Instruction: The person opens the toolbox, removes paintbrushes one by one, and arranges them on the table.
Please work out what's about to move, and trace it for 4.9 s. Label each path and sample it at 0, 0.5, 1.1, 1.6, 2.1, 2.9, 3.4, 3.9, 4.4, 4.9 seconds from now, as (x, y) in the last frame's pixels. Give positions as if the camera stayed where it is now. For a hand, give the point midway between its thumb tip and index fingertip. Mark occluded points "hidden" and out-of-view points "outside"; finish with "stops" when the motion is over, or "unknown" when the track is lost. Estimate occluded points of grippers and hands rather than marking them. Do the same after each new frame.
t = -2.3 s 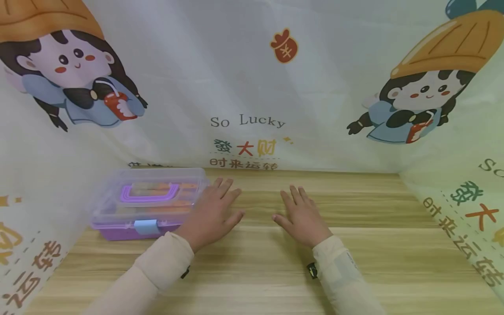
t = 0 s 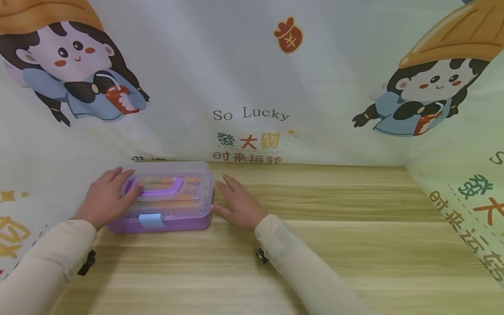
purple toolbox with clear lid: (158, 198) (159, 198) (159, 198) (158, 198) (160, 199) (166, 200) (172, 201) (177, 201) (187, 203) (197, 204)
left hand: (142, 176) (139, 174) (139, 177) (140, 178) (142, 178) (147, 180) (153, 181) (159, 181) (168, 182) (178, 182)
right hand: (211, 191) (199, 182) (188, 188) (188, 192) (191, 193) (197, 195) (203, 196) (206, 196) (214, 197) (225, 197)

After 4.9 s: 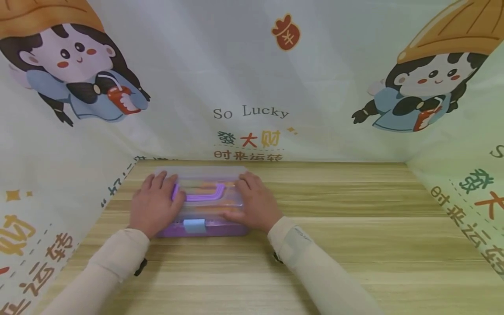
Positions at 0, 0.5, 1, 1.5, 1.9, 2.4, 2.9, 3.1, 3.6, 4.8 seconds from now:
purple toolbox with clear lid: (198, 201) (211, 202) (223, 203) (234, 206) (244, 207) (252, 209) (257, 210) stops
left hand: (179, 181) (191, 183) unknown
right hand: (225, 195) (237, 197) (249, 199) (261, 201) (270, 202) (278, 204) (284, 206) (285, 207) (286, 209) (263, 221)

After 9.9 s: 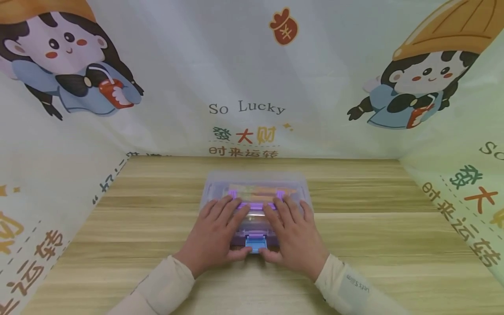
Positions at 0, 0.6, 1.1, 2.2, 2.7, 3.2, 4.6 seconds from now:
left hand: (244, 223) (241, 222) (231, 216) (234, 203) (233, 196) (231, 194) (227, 199)
right hand: (256, 223) (260, 226) (267, 221) (271, 207) (272, 198) (273, 193) (273, 175)

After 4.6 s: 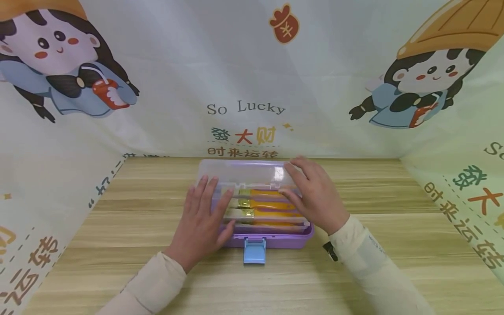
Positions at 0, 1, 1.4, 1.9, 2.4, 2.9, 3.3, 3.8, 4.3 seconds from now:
left hand: (227, 203) (236, 209) stops
right hand: (274, 177) (275, 165) (275, 159) (274, 147) (270, 147) (269, 142) (268, 138) (261, 160) (255, 166)

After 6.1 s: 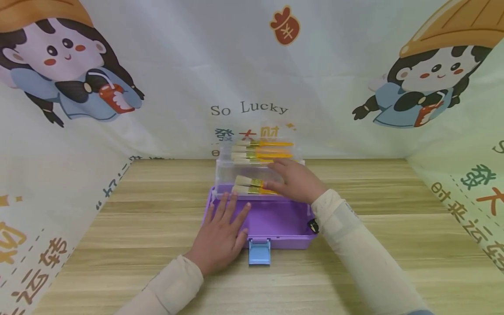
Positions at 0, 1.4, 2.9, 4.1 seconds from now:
right hand: (259, 173) (253, 179) (254, 181) (252, 183)

